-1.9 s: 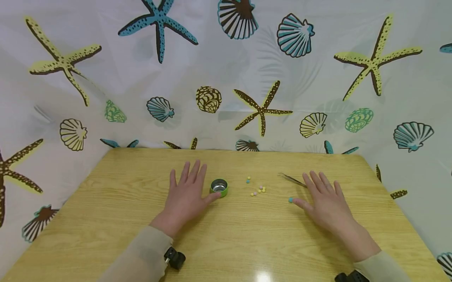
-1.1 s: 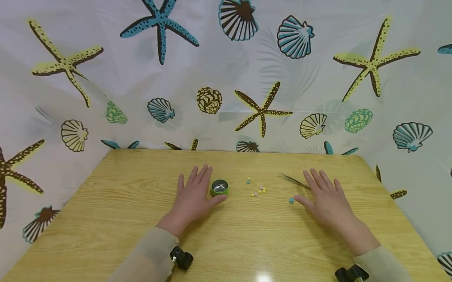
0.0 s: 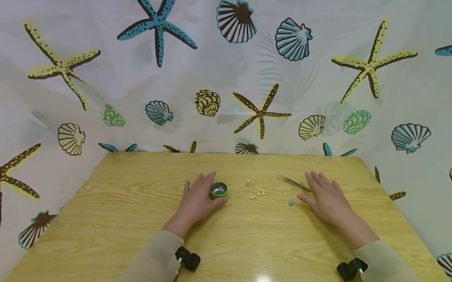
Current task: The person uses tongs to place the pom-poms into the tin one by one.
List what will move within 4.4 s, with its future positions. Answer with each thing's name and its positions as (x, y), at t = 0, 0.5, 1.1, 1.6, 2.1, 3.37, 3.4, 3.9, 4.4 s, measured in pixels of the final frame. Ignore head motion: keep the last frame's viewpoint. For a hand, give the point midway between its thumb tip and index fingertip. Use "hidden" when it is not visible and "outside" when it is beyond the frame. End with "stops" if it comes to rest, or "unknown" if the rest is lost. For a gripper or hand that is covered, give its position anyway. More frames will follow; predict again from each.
small green metal tin: (218, 191) (218, 191) (219, 191) (224, 192) (226, 193) (227, 194) (227, 194) (227, 194) hidden
left hand: (210, 181) (211, 181) (212, 184) (217, 187) stops

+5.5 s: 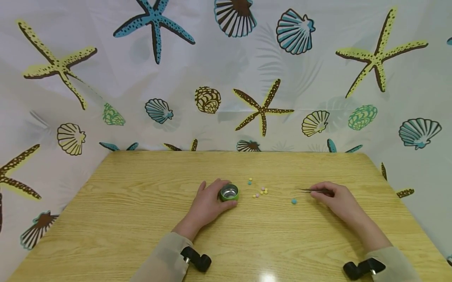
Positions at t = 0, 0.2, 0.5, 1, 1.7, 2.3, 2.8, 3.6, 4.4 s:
metal tweezers: (315, 190) (315, 193) (314, 195) (314, 196) (315, 196) (314, 191) (301, 185) (273, 180) (257, 182)
large blue pom-pom: (294, 201) (294, 201) (294, 201) (294, 201) (296, 201) (294, 194) (282, 186) (254, 182) (238, 185)
right hand: (290, 186) (290, 188) (290, 190) (290, 192) (290, 192) (288, 186) (278, 181) (254, 177) (238, 179)

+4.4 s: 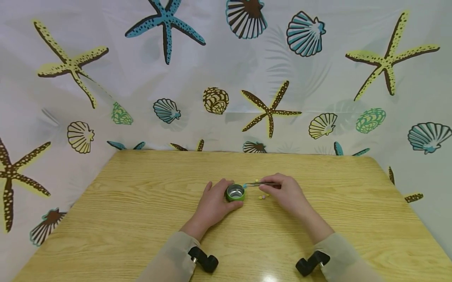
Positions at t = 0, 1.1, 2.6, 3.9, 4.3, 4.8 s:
metal tweezers: (263, 183) (259, 186) (276, 176) stops
large blue pom-pom: (244, 186) (239, 196) (238, 196) hidden (238, 196) (238, 196)
right hand: (245, 180) (242, 182) (256, 174) stops

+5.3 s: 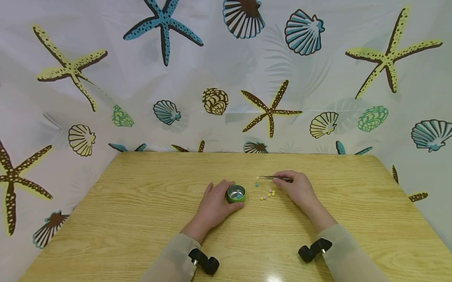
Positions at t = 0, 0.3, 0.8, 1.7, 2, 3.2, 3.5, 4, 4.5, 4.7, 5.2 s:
metal tweezers: (276, 177) (274, 175) (266, 177) (257, 184) (257, 184) (274, 177) (275, 179) stops
small yellow pom-pom: (257, 178) (255, 175) (246, 179) (237, 189) (237, 189) (234, 196) stops
right hand: (257, 174) (255, 172) (248, 175) (239, 181) (239, 181) (254, 175) (255, 176) stops

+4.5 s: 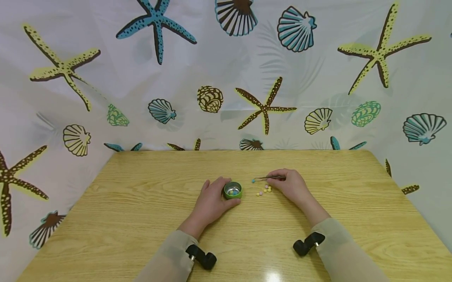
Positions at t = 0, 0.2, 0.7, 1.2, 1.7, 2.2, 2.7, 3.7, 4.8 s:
metal tweezers: (270, 177) (270, 177) (270, 177) (271, 176) (266, 173) (257, 177) (253, 180) (264, 177) (289, 182)
small blue pom-pom: (253, 182) (253, 182) (253, 181) (254, 178) (247, 175) (238, 180) (234, 186) (234, 190) (233, 190)
right hand: (252, 175) (252, 175) (252, 175) (252, 172) (247, 170) (239, 174) (236, 178) (246, 174) (268, 178)

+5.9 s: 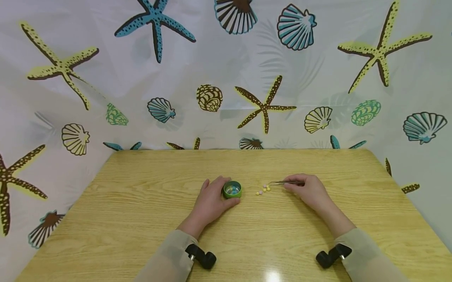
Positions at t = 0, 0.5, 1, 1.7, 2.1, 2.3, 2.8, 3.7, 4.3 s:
metal tweezers: (287, 182) (286, 183) (288, 181) (290, 178) (292, 176) (291, 175) (293, 177) (296, 179) (299, 175)
small yellow pom-pom: (269, 186) (269, 186) (270, 183) (270, 179) (270, 177) (270, 176) (273, 178) (276, 182) (277, 176)
right hand: (266, 179) (265, 179) (267, 177) (269, 173) (270, 172) (269, 171) (271, 172) (274, 176) (276, 172)

